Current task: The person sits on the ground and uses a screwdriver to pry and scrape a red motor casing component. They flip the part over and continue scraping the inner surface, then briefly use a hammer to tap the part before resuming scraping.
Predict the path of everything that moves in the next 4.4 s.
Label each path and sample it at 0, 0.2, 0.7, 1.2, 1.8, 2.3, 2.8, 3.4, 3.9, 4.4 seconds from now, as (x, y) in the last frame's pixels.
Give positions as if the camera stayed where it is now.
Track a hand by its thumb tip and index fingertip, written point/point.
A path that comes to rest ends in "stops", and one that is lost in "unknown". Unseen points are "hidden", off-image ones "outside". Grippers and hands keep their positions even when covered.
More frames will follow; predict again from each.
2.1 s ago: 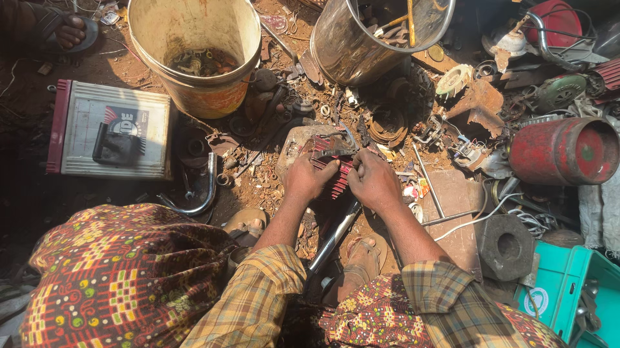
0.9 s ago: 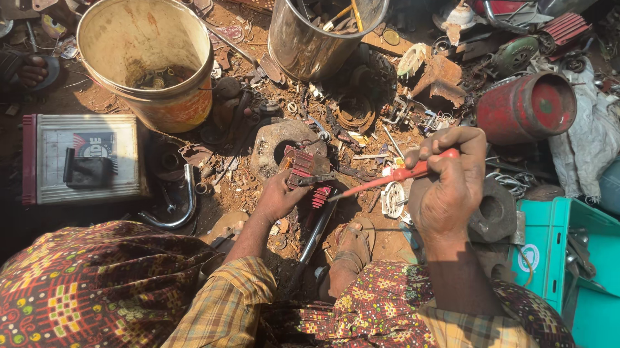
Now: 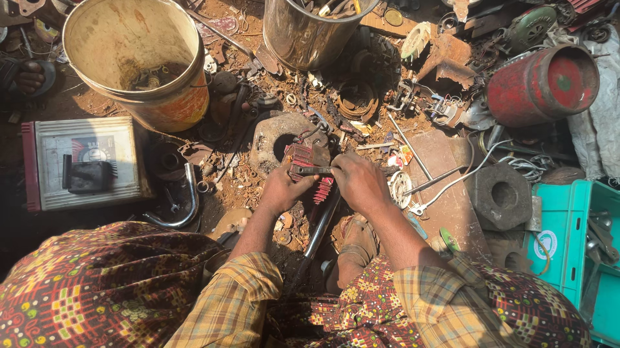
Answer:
red finned motor casing: (311, 169) (311, 169) (311, 171) (308, 169) (303, 160) (300, 163) (299, 163) (300, 162) (301, 164) (302, 167)
red-handled screwdriver: hidden hidden hidden (375, 239) hidden hidden (349, 245) (339, 244) (343, 248) (402, 216)
dark metal mounting plate: (316, 171) (317, 171) (317, 174) (321, 188) (327, 178) (327, 184) (320, 191) stops
left hand: (316, 180)/(309, 174) (317, 180)/(308, 173) (318, 183)/(309, 174) (325, 197)/(312, 179) (312, 202)/(302, 173) (301, 174)/(297, 180) (302, 168)/(295, 172) (301, 167)/(299, 177) (304, 166)/(298, 179) (303, 165)/(301, 174)
right hand: (333, 172)/(336, 165) (331, 180)/(338, 170) (332, 181)/(335, 165) (327, 175)/(342, 172) (324, 184)/(334, 169) (321, 199)/(329, 167) (325, 176)/(325, 190) (318, 191)/(320, 192) (317, 194)/(322, 194) (469, 169)/(467, 167)

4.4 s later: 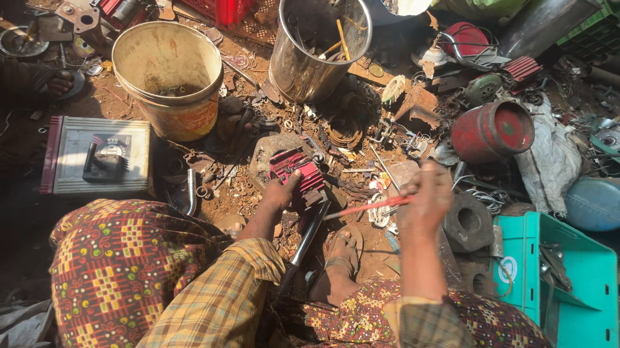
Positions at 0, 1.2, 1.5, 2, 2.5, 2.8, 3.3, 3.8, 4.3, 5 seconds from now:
red-handled screwdriver: (380, 204) (356, 216) (356, 216) (353, 215) (347, 203) (348, 204) (351, 206) (346, 202) (354, 201) (355, 194)
left hand: (299, 171)/(295, 182) (308, 174)/(296, 177) (309, 174)/(295, 178) (309, 172)/(304, 176) (307, 172)/(302, 176) (310, 173)/(299, 180) (309, 174)/(303, 178) (304, 173)/(303, 174) (294, 175)/(289, 179) (283, 172)/(275, 175)
right hand: (429, 165)/(427, 165) (376, 225)/(374, 223) (381, 223)/(372, 230) (378, 225)/(367, 228) (364, 209)/(365, 225) (364, 211)/(366, 221) (362, 216)/(368, 213) (355, 210)/(364, 196) (360, 202)/(373, 194) (369, 200)/(375, 192)

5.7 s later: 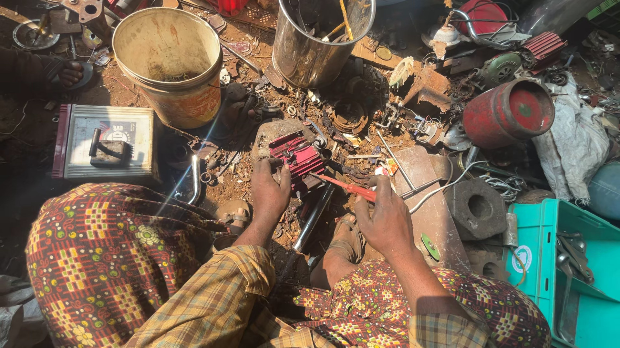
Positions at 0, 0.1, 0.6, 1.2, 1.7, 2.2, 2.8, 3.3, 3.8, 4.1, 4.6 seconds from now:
red-handled screwdriver: (351, 188) (349, 188) (347, 185) (344, 184) (388, 166) (384, 169) (354, 191) (347, 200) (344, 199) (340, 201) (337, 201)
left hand: (285, 167)/(276, 163) (286, 168)/(277, 164) (295, 174)/(287, 166) (300, 183)/(297, 167) (302, 176)/(313, 169) (300, 166)/(308, 151) (292, 168)/(285, 170) (297, 168)/(289, 170) stops
right hand: (361, 196)/(372, 185) (360, 194)/(371, 191) (361, 198)/(364, 181) (357, 197)/(360, 180) (400, 178)/(409, 167) (397, 178)/(406, 171) (372, 198)/(379, 199) (359, 211)/(359, 206) (357, 211)/(357, 204) (353, 209)/(355, 214) (346, 215)/(354, 216)

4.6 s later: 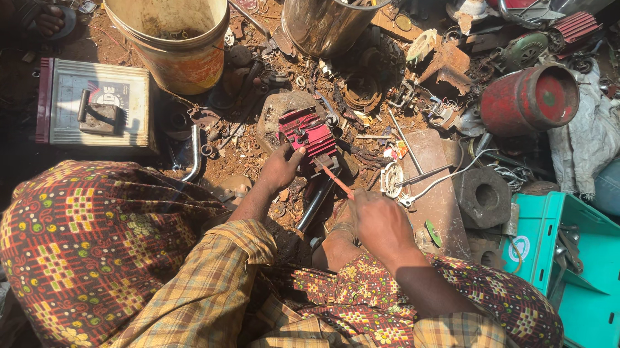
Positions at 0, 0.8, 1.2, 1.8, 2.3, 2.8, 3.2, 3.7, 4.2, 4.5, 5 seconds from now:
red-handled screwdriver: (343, 187) (346, 186) (345, 184) (344, 175) (346, 174) (345, 173) (339, 179) (334, 180) (335, 173) stops
left hand: (303, 148)/(290, 144) (302, 148)/(293, 148) (303, 148)/(293, 148) (295, 134)/(299, 140) (302, 136)/(292, 136) (300, 136)/(297, 137) (301, 135)/(296, 136) (300, 135)/(300, 137) (303, 135)/(298, 136) (303, 135)/(299, 138) (295, 137)/(295, 141)
right hand: (351, 202)/(359, 203) (361, 198)/(362, 201) (354, 194)/(361, 198) (357, 186)/(365, 192) (355, 186)/(370, 192) (357, 178)/(364, 180) (355, 195)/(360, 193) (346, 190)/(343, 197) (347, 187)/(356, 181) (353, 181)/(363, 178) (347, 186)/(355, 165)

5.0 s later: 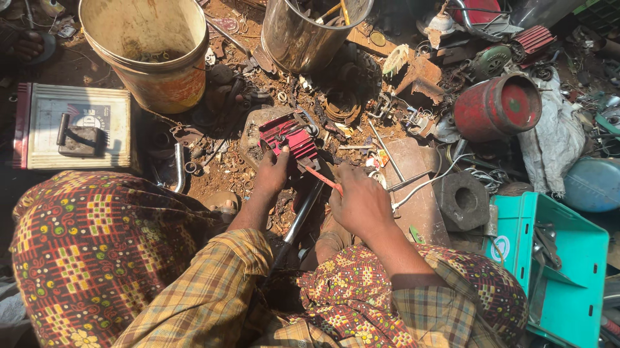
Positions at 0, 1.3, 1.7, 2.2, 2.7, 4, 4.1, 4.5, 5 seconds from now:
red-handled screwdriver: (329, 182) (331, 173) (335, 174) (327, 175) (330, 178) (335, 172) (353, 166) (402, 158) (426, 162)
dark metal mounting plate: (308, 164) (296, 165) (297, 165) (296, 164) (297, 166) (299, 168) (303, 165) (328, 170) (330, 183)
left hand: (285, 148)/(285, 152) (277, 167)/(269, 173) (277, 168)/(268, 173) (278, 168)/(272, 176) (302, 173)/(294, 173) (300, 169)/(302, 173) (303, 170)/(303, 174) (326, 174)/(326, 179) (332, 187)/(328, 187)
right hand: (337, 191)/(344, 171) (345, 177)/(359, 164) (344, 179)/(356, 166) (341, 178)/(353, 160) (344, 180)/(362, 162) (349, 175)/(356, 171) (367, 166)/(374, 164) (431, 152)/(435, 156) (454, 153)/(455, 159)

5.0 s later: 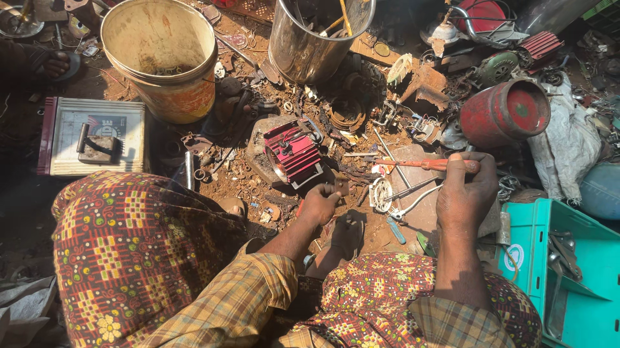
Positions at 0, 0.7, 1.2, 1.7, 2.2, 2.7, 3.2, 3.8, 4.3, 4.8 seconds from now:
red finned motor casing: (293, 153) (296, 149) (299, 148) (306, 154) (298, 148) stops
red-handled screwdriver: (428, 164) (350, 160) (346, 156) (346, 154) (349, 160) (339, 164) (326, 166) (317, 162) (314, 158) (321, 155)
left hand: (339, 192)/(336, 192) (259, 139)/(276, 143) (270, 127)/(288, 129) (288, 143)/(283, 148) (283, 144)/(276, 146) (283, 140)/(276, 141) stops
right hand: (456, 155)/(457, 161) (373, 162)/(369, 158) (367, 161)/(366, 157) (368, 158)/(366, 156) (377, 157)/(375, 164) (364, 161)/(370, 163) (338, 170)/(346, 174) (324, 168)/(330, 145) (323, 165)/(329, 153) (327, 159)/(341, 146)

